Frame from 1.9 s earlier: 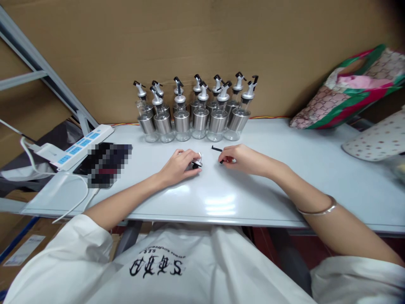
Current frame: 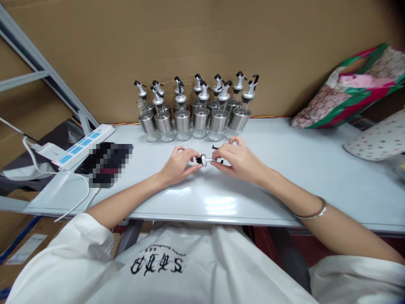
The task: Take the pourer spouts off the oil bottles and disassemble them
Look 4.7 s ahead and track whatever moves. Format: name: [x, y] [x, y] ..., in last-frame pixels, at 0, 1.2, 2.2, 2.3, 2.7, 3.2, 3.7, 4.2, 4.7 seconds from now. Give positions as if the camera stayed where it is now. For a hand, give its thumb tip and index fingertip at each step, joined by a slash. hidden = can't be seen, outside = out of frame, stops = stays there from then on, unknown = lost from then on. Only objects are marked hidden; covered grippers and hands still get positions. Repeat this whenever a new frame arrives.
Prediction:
silver pourer spout body: [206, 160] [206, 161] [207, 162] [207, 162] [204, 169] [207, 166] [207, 168] [210, 165] [210, 166]
black rubber stopper: [199, 160] [198, 161] [198, 162] [199, 162] [197, 167] [200, 165] [199, 168] [202, 164] [201, 164]
left hand: [201, 166]/[199, 160] [200, 165]/[200, 160] [199, 166]/[201, 159] [200, 167]/[200, 160] [198, 168]/[198, 165] [198, 163]/[194, 170] [202, 160]/[191, 174] [202, 158]/[201, 174] [199, 166]/[198, 163]
right hand: [213, 161]/[214, 161] [210, 164]/[208, 161] [209, 163]/[214, 169] [209, 162]/[216, 172] [206, 167]/[217, 178] [208, 171]/[211, 171] [218, 163]/[214, 169] [214, 164]/[214, 164] [213, 169]/[218, 167]

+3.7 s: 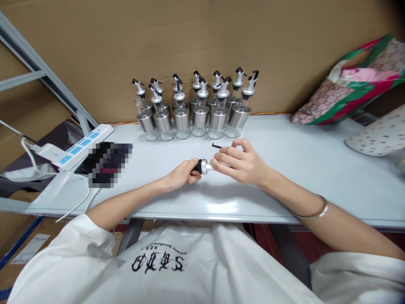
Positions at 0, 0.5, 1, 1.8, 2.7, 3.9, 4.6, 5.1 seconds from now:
silver pourer spout body: [207, 166] [209, 163] [209, 164] [215, 154] [193, 160] [185, 163] stops
black rubber stopper: [199, 166] [201, 163] [200, 163] [184, 150] [182, 146] stops
glass oil bottle with steel sleeve: [163, 122] [163, 122] [163, 122] [163, 122] [163, 122] [163, 122] [148, 126] [200, 180]
silver pourer spout body: [156, 96] [156, 96] [156, 96] [156, 96] [156, 96] [156, 96] [143, 90] [202, 143]
black spout lever: [152, 87] [152, 87] [152, 87] [152, 87] [152, 87] [152, 87] [135, 76] [204, 129]
left hand: [201, 158]/[191, 172] [202, 156]/[201, 173] [198, 165]/[198, 162] [179, 151]/[187, 141] [190, 166]/[194, 158] [169, 135]/[168, 125] [153, 97]/[141, 87] [208, 159]/[197, 147]
right hand: [218, 161]/[213, 167] [213, 162]/[213, 162] [213, 167]/[217, 165] [217, 156]/[217, 156] [207, 172]/[204, 161] [211, 162]/[206, 152] [215, 158]/[210, 149] [224, 161]/[218, 147]

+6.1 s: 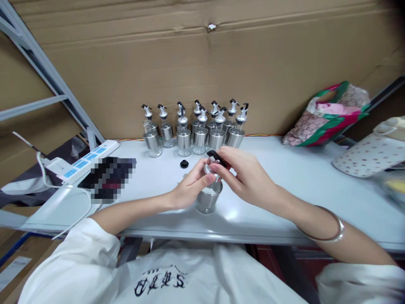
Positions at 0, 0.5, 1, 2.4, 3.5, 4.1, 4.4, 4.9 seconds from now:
glass oil bottle with steel sleeve: [208, 195] [205, 201] [206, 202] [168, 142] stops
silver pourer spout body: [211, 165] [209, 172] [214, 163] [214, 149] [203, 179] stops
black rubber stopper: hidden hidden [210, 174] [210, 157] [196, 182] [195, 186] stops
black spout lever: [216, 157] [217, 166] [217, 149] [219, 139] [208, 174] [209, 176] [208, 174] [206, 173]
left hand: [215, 173]/[221, 167] [218, 184]/[213, 176] [214, 183]/[216, 174] [171, 121]/[167, 116] [200, 185]/[200, 179] [208, 192]/[200, 180] stops
right hand: [211, 164]/[226, 174] [214, 172]/[212, 174] [219, 153]/[213, 165] [219, 142]/[211, 151] [208, 186]/[206, 172] [205, 184]/[210, 173] [207, 181]/[215, 180] [207, 179]/[212, 180]

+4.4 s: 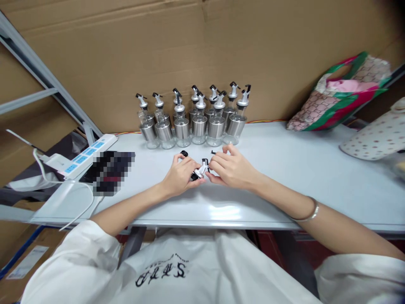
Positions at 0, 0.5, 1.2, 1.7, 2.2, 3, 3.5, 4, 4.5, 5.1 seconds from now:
silver pourer spout body: [201, 171] [200, 171] [198, 175] [191, 169] [191, 169] [191, 167] [196, 176] [199, 174] [194, 164] [195, 167]
black rubber stopper: [194, 177] [194, 177] [189, 180] [183, 174] [183, 173] [185, 172] [187, 179] [192, 176] [186, 167] [188, 170]
black spout lever: [206, 164] [205, 162] [215, 146] [216, 158] [215, 157] [219, 153] [215, 151] stops
small black spout tip: hidden hidden [203, 166] [196, 160] [195, 159] [196, 159] [203, 170] [208, 170] [222, 161] hidden
left hand: [205, 181]/[199, 171] [205, 180]/[199, 171] [198, 186]/[195, 175] [193, 178]/[189, 168] [193, 178]/[188, 168] [194, 176]/[189, 168] [193, 190]/[196, 174] [198, 188]/[197, 171] [194, 174]/[193, 165] [194, 176]/[194, 168]
right hand: [206, 170]/[214, 170] [206, 168]/[212, 169] [223, 146]/[219, 149] [223, 155]/[220, 159] [220, 159]/[217, 159] [222, 155]/[219, 155] [207, 172]/[202, 170] [210, 166]/[216, 175] [221, 161]/[222, 163] [225, 157]/[231, 160]

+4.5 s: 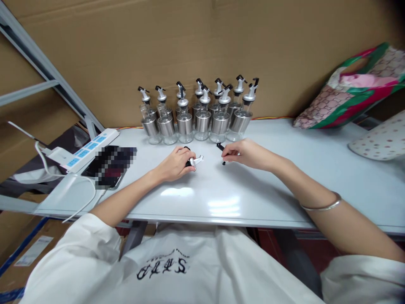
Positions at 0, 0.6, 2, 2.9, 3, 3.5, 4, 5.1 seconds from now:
silver pourer spout body: [196, 160] [198, 163] [196, 163] [204, 170] [205, 169] [207, 167] [209, 166] [208, 169]
black rubber stopper: [189, 163] [190, 166] [189, 165] [196, 171] [197, 168] [200, 168] [201, 166] [201, 170]
left hand: [196, 170]/[195, 161] [196, 172]/[196, 164] [197, 172]/[196, 163] [202, 183]/[201, 165] [201, 180]/[199, 164] [201, 175]/[201, 164] [195, 168]/[201, 164] [201, 175]/[199, 166]
right hand: [225, 157]/[224, 160] [228, 153]/[234, 157] [236, 162]/[230, 166] [208, 174]/[207, 169] [209, 172]/[209, 168] [211, 169]/[212, 168] [212, 168]/[213, 166] [210, 171]/[212, 168]

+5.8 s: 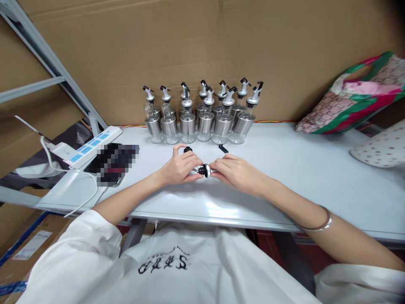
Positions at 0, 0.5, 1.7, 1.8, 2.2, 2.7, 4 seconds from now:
silver pourer spout body: [209, 171] [208, 172] [211, 178] [211, 178] [213, 180] [225, 156] [210, 168]
black rubber stopper: [202, 171] [201, 172] [204, 177] [204, 179] [205, 180] [196, 162] hidden
left hand: [203, 177]/[201, 167] [203, 177]/[197, 171] [206, 175]/[194, 184] [206, 177]/[192, 183] [202, 179]/[188, 183] [189, 164]/[194, 160] [195, 175]/[198, 158]
right hand: [210, 175]/[210, 172] [208, 177]/[213, 177] [215, 180]/[217, 175] [215, 181]/[217, 175] [218, 184]/[218, 178] [230, 162]/[226, 161] [214, 172]/[214, 173]

